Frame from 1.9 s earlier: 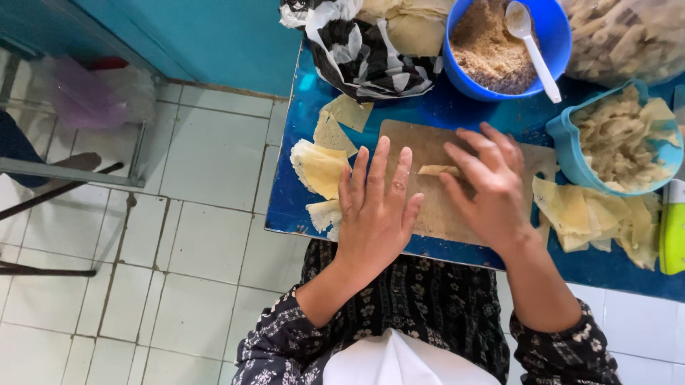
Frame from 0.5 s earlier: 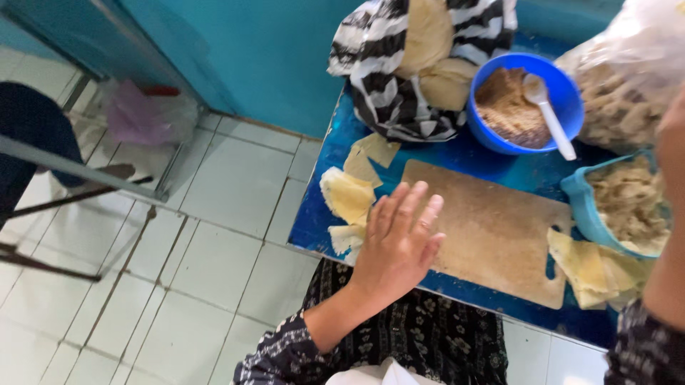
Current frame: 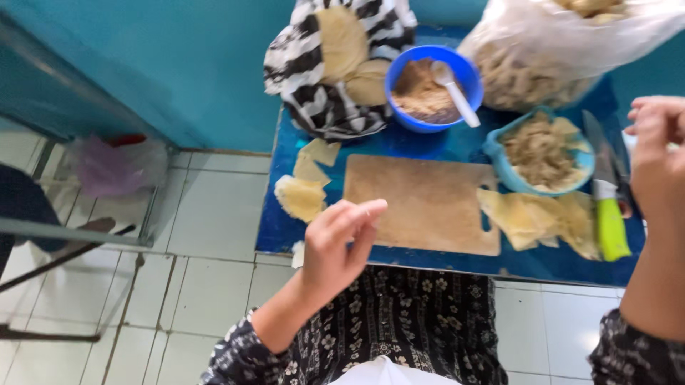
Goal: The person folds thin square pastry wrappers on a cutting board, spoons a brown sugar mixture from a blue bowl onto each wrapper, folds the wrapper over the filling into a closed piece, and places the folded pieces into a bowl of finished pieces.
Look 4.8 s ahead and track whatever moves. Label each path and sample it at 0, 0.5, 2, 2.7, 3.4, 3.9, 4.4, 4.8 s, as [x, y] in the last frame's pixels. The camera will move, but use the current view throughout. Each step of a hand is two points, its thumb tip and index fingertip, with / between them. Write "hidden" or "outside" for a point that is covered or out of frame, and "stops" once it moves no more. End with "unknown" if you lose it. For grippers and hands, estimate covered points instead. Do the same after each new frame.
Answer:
clear plastic bag of rolled pastries: [557, 48] [557, 48] [557, 48] [551, 21] [545, 11] [545, 25] [459, 43] [459, 43]
pale torn wrapper piece: [299, 255] hidden [270, 251] hidden hidden [324, 214] stops
left hand: [370, 219]/[379, 204] [356, 101]/[362, 90] [265, 247]/[267, 237] outside outside outside [310, 180]/[306, 165] [343, 237]/[322, 203]
right hand: [645, 109]/[633, 108] [576, 163]/[569, 164] [535, 234]/[529, 226] outside outside outside unknown

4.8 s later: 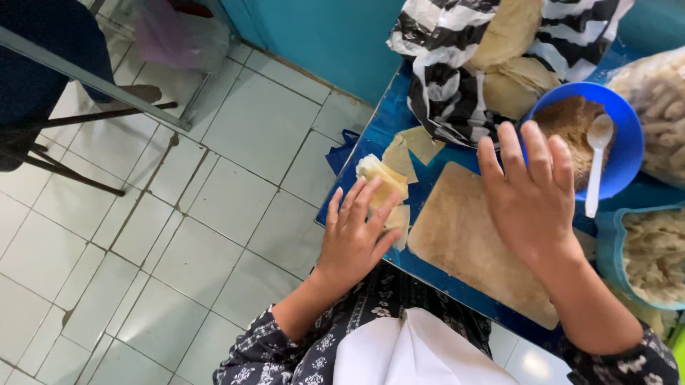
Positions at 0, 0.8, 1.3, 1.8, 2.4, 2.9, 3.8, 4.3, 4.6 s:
stack of folded yellow wrappers: [518, 86] [496, 94] [574, 39] [438, 180] [436, 141] [445, 139] stops
thin translucent wrapper: hidden hidden hidden hidden hidden [491, 254] [522, 239] [481, 250] [486, 254]
yellow fan-shaped wrapper: hidden hidden hidden hidden [403, 209] [412, 199] [432, 177] stops
left hand: [399, 233]/[396, 193] [423, 212]/[418, 170] [417, 203]/[411, 167] [410, 189]/[420, 162] [387, 200]/[394, 182] [471, 256]/[488, 238] [480, 248]/[489, 231] [475, 256]/[463, 245] [468, 254]/[456, 248]
right hand: [495, 174]/[487, 146] [500, 121]/[515, 77] [565, 55]/[576, 36] [452, 183]/[437, 156] [447, 175]/[458, 135] [476, 276]/[491, 265] [502, 261]/[516, 256] [503, 262]/[494, 245] [506, 252]/[502, 247]

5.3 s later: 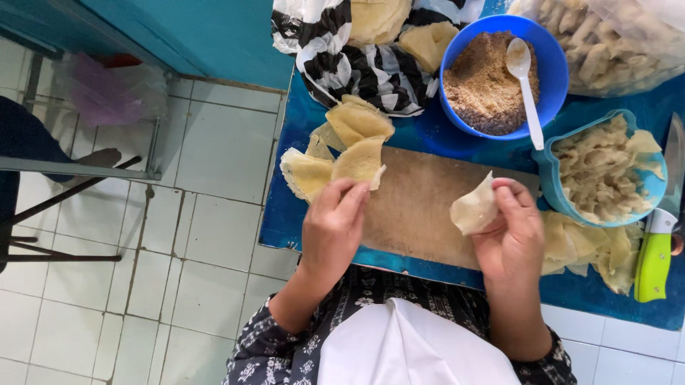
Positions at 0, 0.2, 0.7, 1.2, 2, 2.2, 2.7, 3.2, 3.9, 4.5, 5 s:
thin translucent wrapper: [474, 206] [493, 194] [431, 226] [437, 188] stops
yellow triangular wrapper: hidden hidden hidden hidden [474, 231] [454, 237] [438, 213] [433, 192] stops
ragged pale wrapper scrap: hidden hidden [359, 202] [359, 202] [359, 202] [359, 202] [359, 202] [360, 202] [407, 218] [450, 245] [468, 247]
left hand: [370, 194]/[368, 182] [384, 218]/[387, 194] [412, 226]/[420, 219] [416, 191]/[423, 176] [456, 234]/[475, 221] [442, 232]/[455, 219] [421, 212]/[419, 205] [356, 198]/[350, 182] [402, 223]/[408, 193] [445, 233]/[461, 224] [449, 238]/[455, 232]
right hand: [502, 194]/[502, 185] [498, 203]/[518, 194] [461, 238]/[452, 220] [451, 197]/[460, 181] [463, 263]/[471, 248] [476, 238]/[479, 221] [459, 214]/[462, 210] [524, 237]/[523, 226] [433, 208]/[424, 207] [488, 243]/[490, 229] [495, 249]/[494, 239]

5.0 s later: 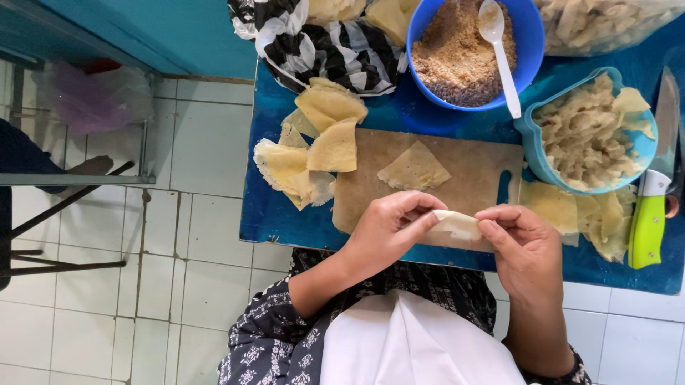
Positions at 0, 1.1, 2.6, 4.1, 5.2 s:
ragged pale wrapper scrap: [456, 226] [499, 188] [499, 188] hidden hidden
yellow fan-shaped wrapper: [334, 147] [356, 160] [363, 203] [537, 193] [370, 171]
left hand: [436, 218]/[443, 211] [340, 167]/[344, 158] [352, 198]/[363, 193] [454, 216]/[447, 203] [359, 172]/[357, 162]
right hand: [487, 225]/[486, 216] [383, 198]/[381, 178] [386, 181]/[387, 163] [568, 202]/[564, 194] [400, 180]/[407, 169]

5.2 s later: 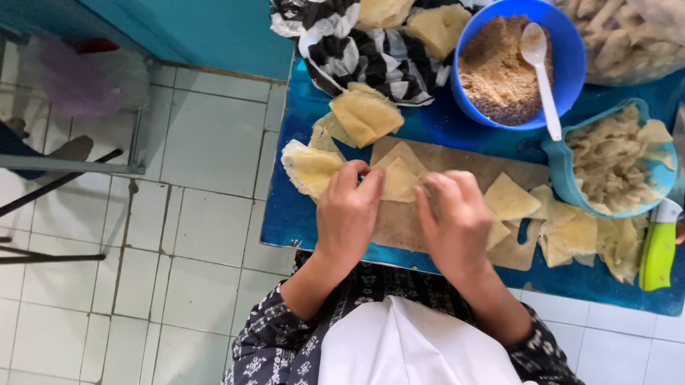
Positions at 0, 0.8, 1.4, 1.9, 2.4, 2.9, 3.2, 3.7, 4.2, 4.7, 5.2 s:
yellow triangular wrapper: [495, 232] [474, 231] [439, 222] [397, 204] [389, 194] stops
folded yellow wrapper: [511, 198] [511, 198] [511, 198] [511, 198] [500, 196] [484, 214] [447, 208] [456, 202] [463, 224] [448, 221] [435, 241]
thin pale wrapper layer: hidden hidden hidden hidden hidden hidden [558, 217] [520, 194] stops
left hand: [382, 180]/[381, 170] [456, 225]/[462, 213] [427, 227]/[431, 215] [385, 209]/[376, 205] [386, 212]/[363, 225] [474, 223]/[482, 198] [439, 202]/[454, 190] [434, 210]/[461, 191] [440, 216]/[454, 201] [392, 224]/[420, 224] [423, 247]/[419, 222]
right hand: [422, 191]/[431, 181] [506, 228]/[500, 224] [454, 234]/[444, 215] [417, 199]/[421, 189] [480, 215]/[497, 204] [507, 217]/[499, 216] [576, 216]/[580, 211] [450, 220]/[465, 205] [490, 217]/[481, 214] [464, 236]/[464, 234] [464, 233]/[461, 224]

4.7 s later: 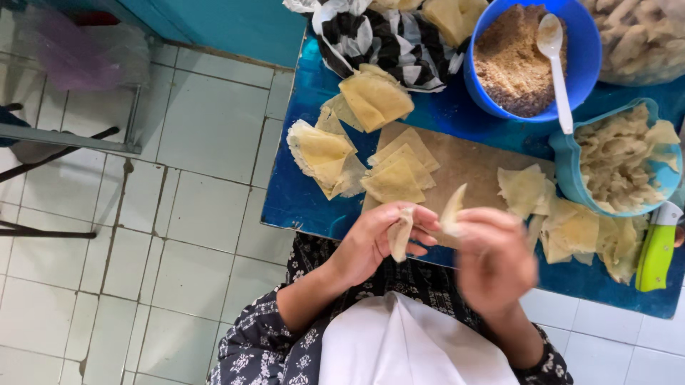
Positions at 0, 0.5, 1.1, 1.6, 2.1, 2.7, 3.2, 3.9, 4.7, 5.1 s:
black-handled scissors: outside outside outside outside outside outside [677, 187] outside [517, 245] [520, 248]
folded yellow wrapper: [452, 212] [437, 232] [443, 222] [431, 227] [410, 214] [432, 267] [497, 240] [493, 211] [496, 197] [494, 197]
left hand: [394, 213]/[422, 215] [425, 237]/[422, 212] [421, 221]/[422, 209] [407, 225]/[425, 207] [394, 222]/[392, 212] [426, 267]/[432, 263] [484, 241]/[493, 236] [473, 201]/[486, 204] [476, 186]/[480, 190] [477, 186]/[482, 190]
right hand: [467, 228]/[467, 225] [465, 226]/[463, 217] [456, 230]/[459, 225] [455, 225]/[448, 211] [428, 219]/[428, 215] [605, 263]/[603, 266] [660, 205]/outside outside [505, 284]/[536, 263] [512, 286]/[542, 262]

